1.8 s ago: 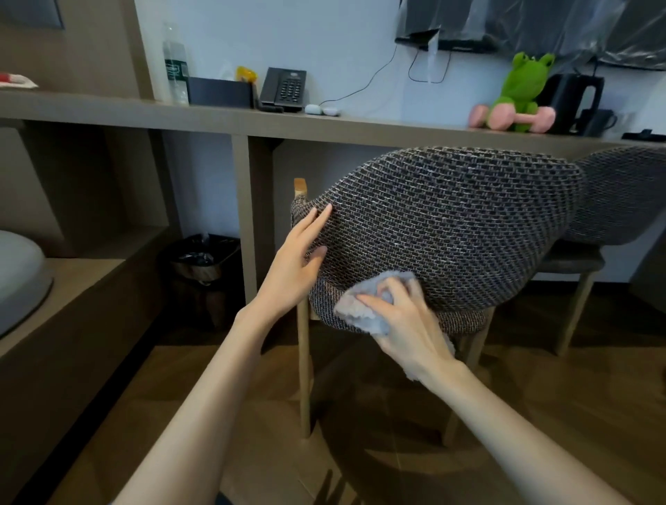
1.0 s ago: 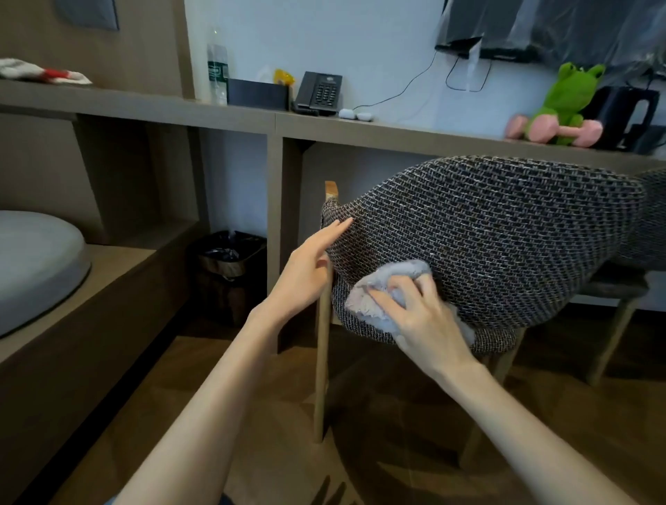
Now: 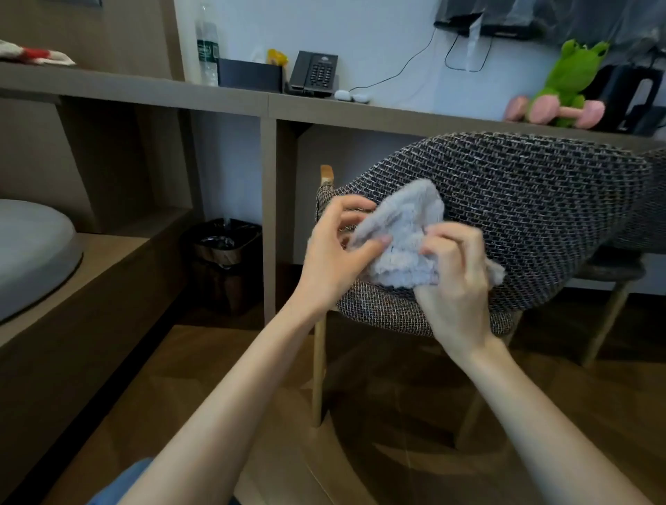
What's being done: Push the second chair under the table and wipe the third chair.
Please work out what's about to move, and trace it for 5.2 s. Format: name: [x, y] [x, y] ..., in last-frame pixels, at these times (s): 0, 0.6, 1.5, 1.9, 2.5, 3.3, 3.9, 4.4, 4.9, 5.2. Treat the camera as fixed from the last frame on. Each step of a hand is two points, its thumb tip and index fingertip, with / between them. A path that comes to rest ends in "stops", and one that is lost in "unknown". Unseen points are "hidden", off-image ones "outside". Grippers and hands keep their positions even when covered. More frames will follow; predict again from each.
light gray fluffy cloth: [408, 235] [422, 214] [350, 198] [340, 258] [325, 233] [505, 194] [490, 304] [548, 236] [571, 306] [604, 215]
left hand: [388, 237]/[372, 206] [396, 243]/[411, 192] [344, 224]/[334, 196] [326, 274]/[329, 255] [321, 234]/[316, 217] [471, 191]/[481, 151] [471, 294]/[476, 274] [520, 242]/[529, 217] [524, 300]/[534, 267] [551, 192]/[601, 145]
right hand: [428, 250]/[428, 242] [429, 251]/[432, 214] [373, 219]/[362, 195] [358, 284]/[348, 266] [342, 262]/[327, 241] [540, 215]/[533, 172] [527, 312]/[518, 287] [563, 262]/[566, 233] [621, 315]/[622, 291] [644, 233]/outside

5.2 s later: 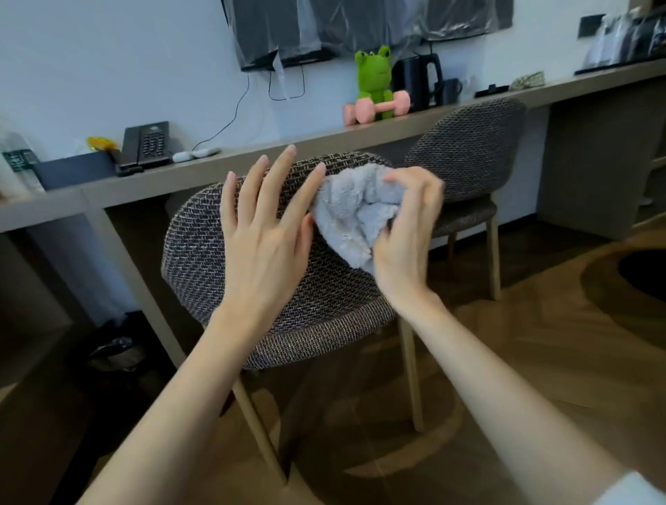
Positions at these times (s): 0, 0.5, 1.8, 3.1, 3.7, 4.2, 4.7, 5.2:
light gray fluffy cloth: [354, 211] [340, 207] [390, 224] [398, 203] [414, 240] [359, 266] [375, 265] [361, 307]
left hand: [299, 211]/[310, 164] [285, 194]/[303, 157] [284, 194]/[302, 156] [284, 194]/[302, 157] [284, 195]/[302, 158] [288, 204]/[303, 165] [283, 313]/[288, 260] [284, 336]/[285, 286]
right hand: [384, 215]/[385, 182] [319, 219]/[337, 181] [389, 224]/[398, 207] [390, 197]/[402, 187] [426, 222]/[426, 225] [340, 274]/[362, 252] [360, 278]/[374, 247] [351, 316]/[350, 289]

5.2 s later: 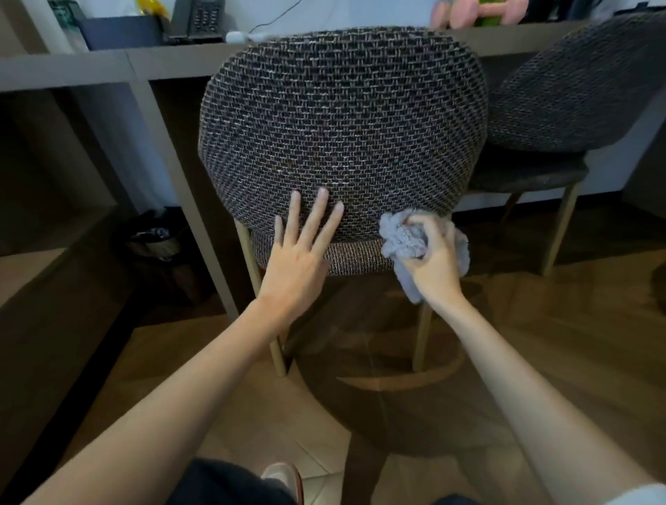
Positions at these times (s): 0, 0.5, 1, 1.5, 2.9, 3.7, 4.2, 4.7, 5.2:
light gray fluffy cloth: [414, 246] [429, 257] [353, 272] [341, 278] [256, 262] [349, 274] [234, 273] [212, 228] [243, 222]
left hand: [323, 258]/[337, 203] [316, 286]/[317, 250] [301, 286]/[311, 251] [294, 289]/[308, 259] [243, 265]/[240, 247] [336, 282]/[333, 260] [230, 272]/[223, 247] [202, 220]/[193, 204] [242, 222]/[227, 212]
right hand: [400, 253]/[406, 224] [429, 247]/[441, 233] [343, 276]/[346, 254] [327, 283]/[335, 262] [262, 261]/[262, 240] [363, 281]/[358, 262] [242, 273]/[232, 254] [256, 270]/[256, 240] [267, 267]/[270, 239]

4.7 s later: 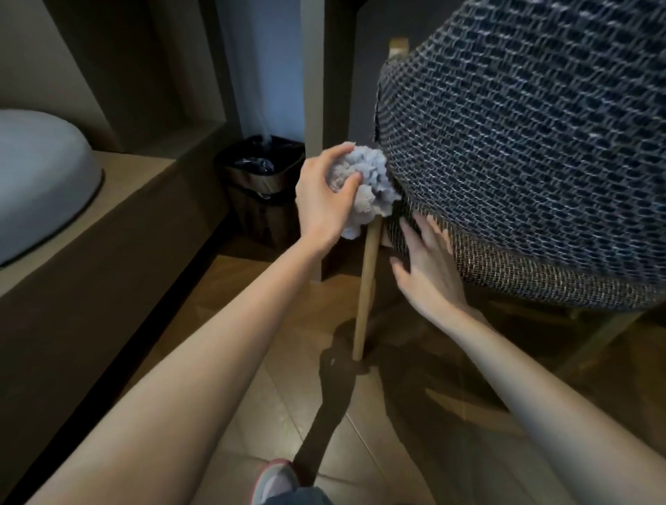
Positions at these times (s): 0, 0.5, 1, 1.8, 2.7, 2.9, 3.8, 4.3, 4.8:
light gray fluffy cloth: [363, 187] [387, 184] [374, 262] [368, 313] [620, 373] outside outside [660, 308] [653, 311]
left hand: [355, 173]/[348, 147] [389, 184]/[371, 165] [371, 271]/[364, 254] [365, 314]/[358, 303] [609, 368]/outside outside [586, 301]/[650, 285] [589, 303]/[651, 286] [577, 304]/[649, 286]
right hand: [393, 254]/[403, 213] [404, 252]/[418, 216] [404, 246]/[419, 215] [403, 246]/[415, 216] [615, 369]/[647, 347] outside outside/[659, 291] unknown

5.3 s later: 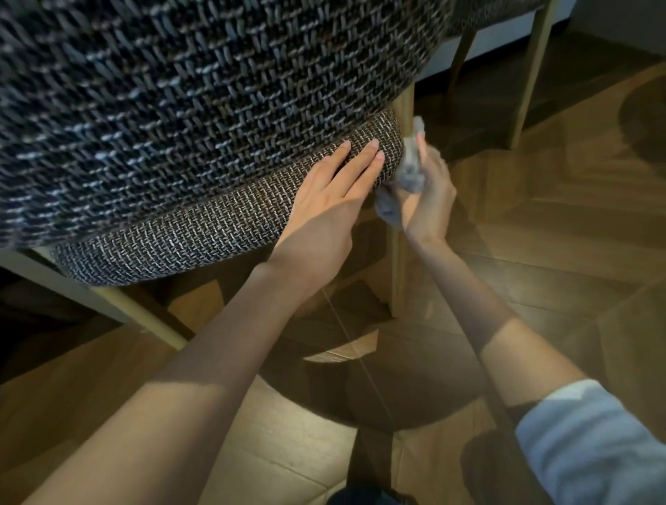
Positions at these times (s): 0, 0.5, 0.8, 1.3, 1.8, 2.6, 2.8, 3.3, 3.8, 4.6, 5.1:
light gray fluffy cloth: [407, 173] [431, 278] [411, 269] [442, 316] hidden hidden hidden outside outside hidden hidden
woven gray chair with wooden legs: [224, 125] [224, 125] [224, 125] [224, 125] [224, 125] [224, 125] [224, 125] [224, 125] [253, 75] outside outside
left hand: [331, 207]/[376, 146] [345, 237]/[347, 167] [319, 241]/[305, 177] [269, 300]/[258, 218] unknown
right hand: [422, 157]/[411, 150] [418, 264]/[424, 261] [389, 257]/[401, 238] [395, 288]/[412, 249] unknown

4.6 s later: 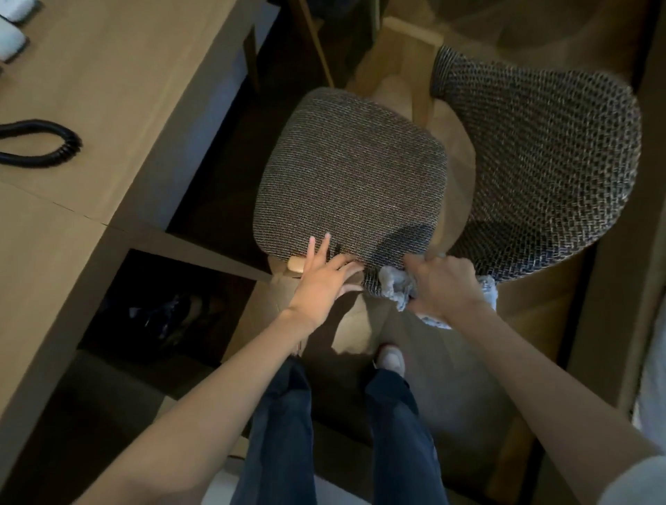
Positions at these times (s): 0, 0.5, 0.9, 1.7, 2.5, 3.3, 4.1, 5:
light gray fluffy cloth: [416, 291] [418, 288] [388, 291] [369, 301] [358, 297] [332, 298] [329, 266] [308, 305]
woven gray chair with wooden legs: [437, 187] [414, 200] stops
left hand: [361, 284]/[362, 259] [354, 283]/[344, 258] [315, 280]/[314, 252] [297, 285]/[288, 251] [304, 288]/[297, 255] [299, 299]/[283, 264] [290, 282]/[287, 254] [264, 277]/[263, 277]
right hand: [407, 295]/[413, 265] [397, 305]/[405, 272] [376, 302]/[384, 273] [371, 305]/[370, 276] [358, 303]/[353, 274] [328, 308]/[330, 281] [305, 275]/[302, 244] [350, 315]/[364, 308]

